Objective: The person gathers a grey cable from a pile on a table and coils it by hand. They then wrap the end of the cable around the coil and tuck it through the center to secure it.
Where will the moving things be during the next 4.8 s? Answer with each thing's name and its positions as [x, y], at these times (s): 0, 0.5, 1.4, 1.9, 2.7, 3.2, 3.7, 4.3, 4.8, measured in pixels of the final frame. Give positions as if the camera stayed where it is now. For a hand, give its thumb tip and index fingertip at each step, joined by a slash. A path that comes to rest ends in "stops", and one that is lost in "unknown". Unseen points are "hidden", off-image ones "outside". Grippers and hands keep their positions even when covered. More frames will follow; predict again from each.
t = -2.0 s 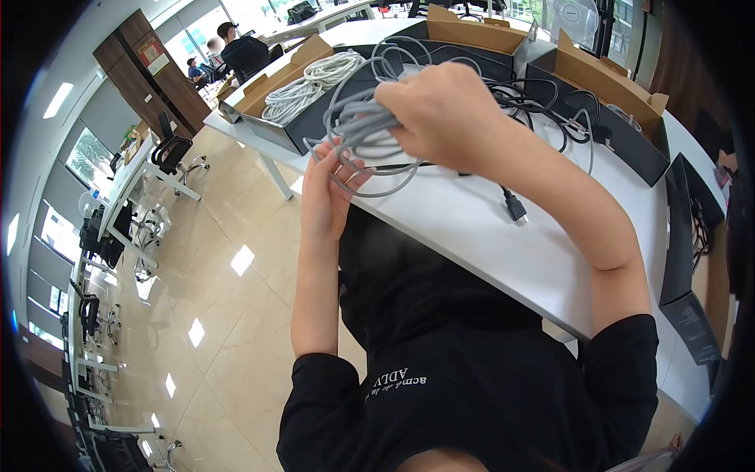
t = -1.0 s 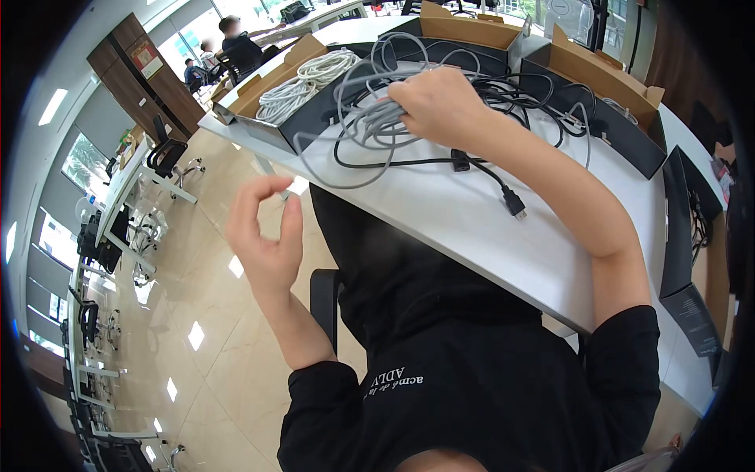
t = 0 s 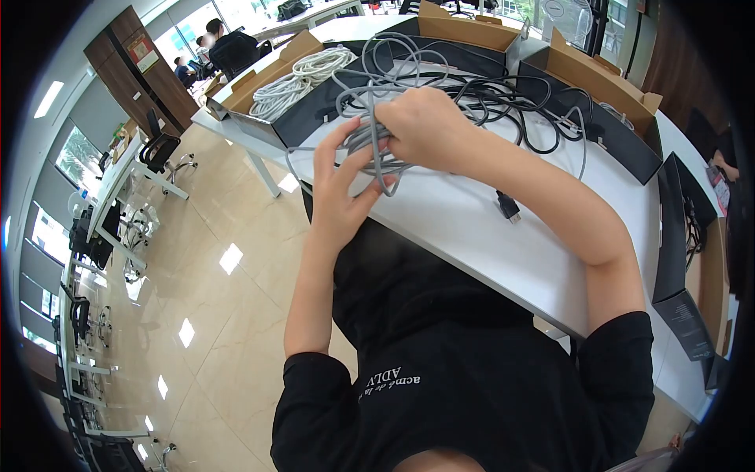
grey network cable: [375, 144] [343, 166] [336, 205] [394, 251] [493, 247] [465, 250] [454, 298] [471, 303] [498, 302]
left hand: [384, 172]/[379, 144] [312, 163]/[316, 154] [282, 201]/[276, 176] [380, 245]/[395, 211] [444, 300]/[432, 239] [451, 269]/[443, 245] [439, 270]/[444, 260] [431, 274]/[407, 223] [465, 342]/[441, 272]
right hand: [390, 135]/[390, 123] [368, 134]/[361, 48] [285, 215]/[296, 178] [406, 272]/[392, 188] [538, 264]/[526, 247] [494, 286]/[485, 268] [462, 331]/[468, 306] [496, 344]/[509, 331] [529, 343]/[519, 321]

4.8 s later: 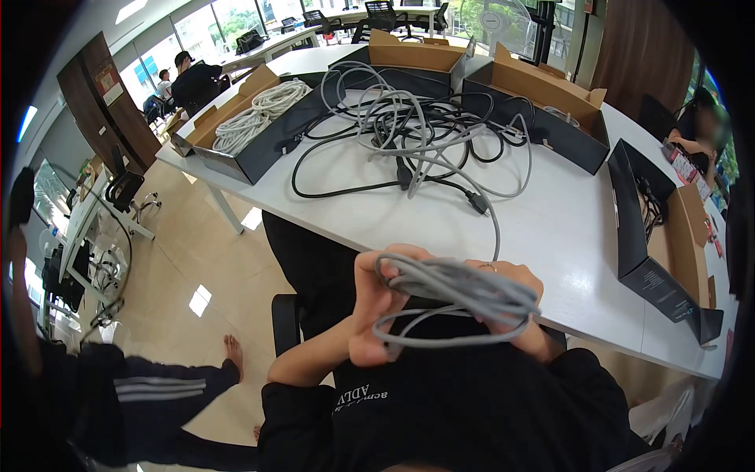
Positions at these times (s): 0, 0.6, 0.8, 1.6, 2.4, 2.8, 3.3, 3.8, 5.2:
grey network cable: [454, 291] [418, 281] [480, 298] [516, 244] [404, 246] [487, 310] [540, 282] [505, 298] [460, 291]
left hand: [429, 330]/[397, 269] [415, 271]/[395, 260] [440, 292]/[446, 281] [512, 322]/[503, 259] [357, 244]/[330, 221] [462, 334]/[487, 292] [514, 342]/[513, 276] [474, 299]/[461, 294] [440, 310]/[484, 198]
right hand: [492, 325]/[480, 309] [441, 310]/[440, 273] [456, 316]/[445, 259] [581, 242]/[539, 280] [435, 343]/[508, 223] [474, 304]/[492, 241] [551, 235]/[540, 246] [497, 275]/[486, 268] [440, 325]/[458, 253]

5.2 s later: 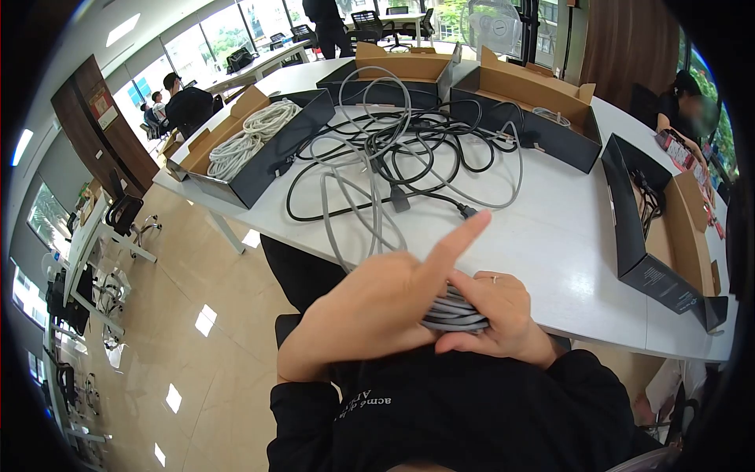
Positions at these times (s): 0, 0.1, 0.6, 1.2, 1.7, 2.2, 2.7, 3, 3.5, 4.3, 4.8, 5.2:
grey network cable: [452, 310] [453, 303] [469, 326] [457, 329] [447, 337] [484, 315] [482, 328] [467, 328] [525, 323] [465, 305] [464, 298] [479, 313]
left hand: [434, 329]/[470, 217] [436, 316]/[471, 217] [442, 331]/[442, 307] [408, 332]/[433, 307] [441, 334]/[455, 270] [461, 339]/[452, 317] [462, 331]/[441, 334] [448, 346]/[447, 322] [488, 360]/[499, 305] [404, 334]/[406, 298] [353, 304]/[331, 260] [442, 405]/[442, 289]
right hand: [435, 343]/[448, 273] [445, 343]/[458, 274] [540, 379]/[514, 301] [448, 337]/[453, 313] [461, 347]/[477, 328] [513, 298]/[504, 301] [474, 308]/[498, 292] [460, 315]/[475, 307] [551, 252]/[537, 264] [502, 296]/[509, 269] [507, 299]/[506, 269] [505, 262]/[507, 256]

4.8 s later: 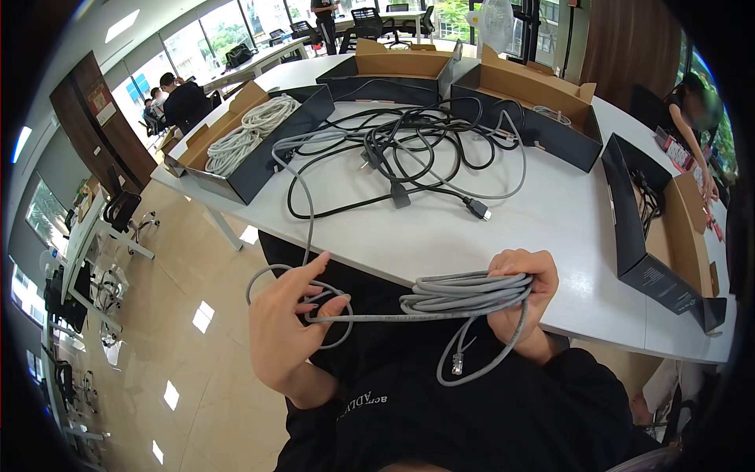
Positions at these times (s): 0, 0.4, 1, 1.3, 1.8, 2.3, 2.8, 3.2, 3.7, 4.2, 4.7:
grey network cable: [465, 296] [480, 311] [494, 318] [447, 301] [431, 302] [457, 243] [487, 227] [478, 232] [423, 294] [440, 288] [425, 343]
left hand: [352, 302]/[330, 257] [442, 404]/[443, 287] [475, 367]/[481, 307] [398, 349]/[417, 279] [440, 284]/[432, 238] [336, 254]/[333, 257] [172, 217]/[175, 203] [168, 242]/[206, 220] [284, 347]/[276, 197] [287, 237]/[292, 199] [403, 255]/[393, 217]
right hand: [509, 297]/[507, 267] [507, 260]/[508, 253] [495, 249]/[502, 252] [459, 282]/[468, 258] [443, 319]/[443, 310] [533, 239]/[501, 266] [564, 244]/[526, 263] [557, 247]/[516, 264] [460, 320]/[449, 307] [496, 326]/[465, 297] [470, 385]/[452, 345]

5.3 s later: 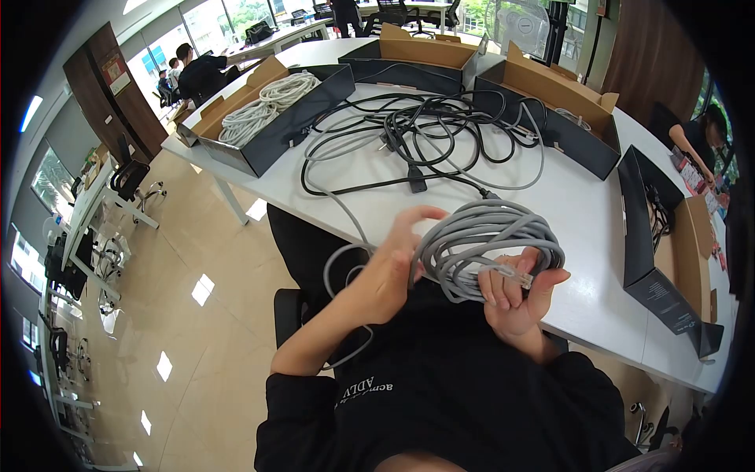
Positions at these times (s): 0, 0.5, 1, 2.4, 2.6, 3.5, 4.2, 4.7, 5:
grey network cable: [486, 243] [456, 281] [416, 299] [442, 297] [471, 263] [428, 289] [467, 264] [465, 267] [451, 277]
left hand: [403, 253]/[431, 218] [440, 301]/[427, 251] [383, 303]/[393, 276] [410, 311]/[411, 233] [452, 311]/[451, 234] [405, 311]/[398, 288] [421, 359]/[436, 225] [446, 306]/[444, 262] [419, 327]/[435, 276]
right hand: [571, 278]/[518, 273] [519, 303]/[471, 268] [416, 331]/[415, 270] [469, 311]/[477, 289] [513, 274]/[512, 259] [436, 304]/[445, 262] [501, 255]/[500, 261] [493, 267]/[490, 258] [469, 293]/[463, 264]

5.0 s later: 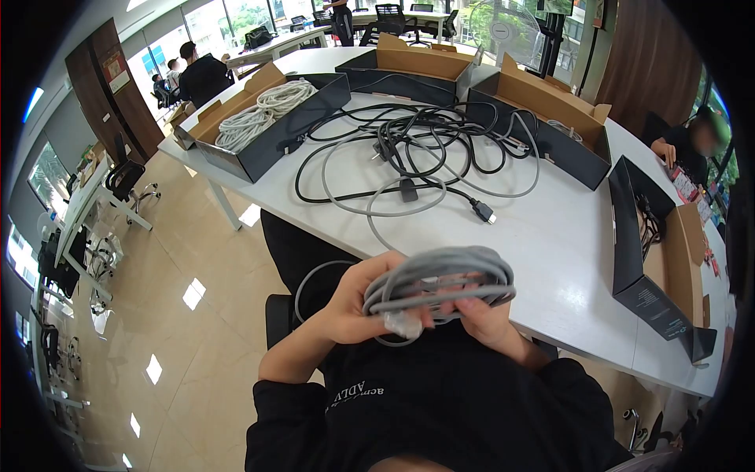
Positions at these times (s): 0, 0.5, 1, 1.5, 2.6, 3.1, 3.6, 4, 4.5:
grey network cable: [439, 283] [419, 306] [403, 327] [412, 305] [414, 319] [436, 308] [488, 291] [457, 266] [430, 293]
left hand: [406, 331]/[422, 281] [374, 361]/[396, 304] [388, 349]/[390, 317] [402, 327]/[394, 268] [390, 329]/[395, 299] [420, 344]/[428, 280] [452, 366]/[460, 277] [444, 307]/[440, 256] [403, 320]/[409, 279]
right hand: [457, 300]/[451, 271] [420, 339]/[420, 305] [402, 371]/[385, 298] [428, 322]/[421, 288] [420, 335]/[419, 300] [459, 294]/[468, 280] [519, 255]/[492, 275] [494, 266]/[483, 268] [441, 311]/[447, 253]

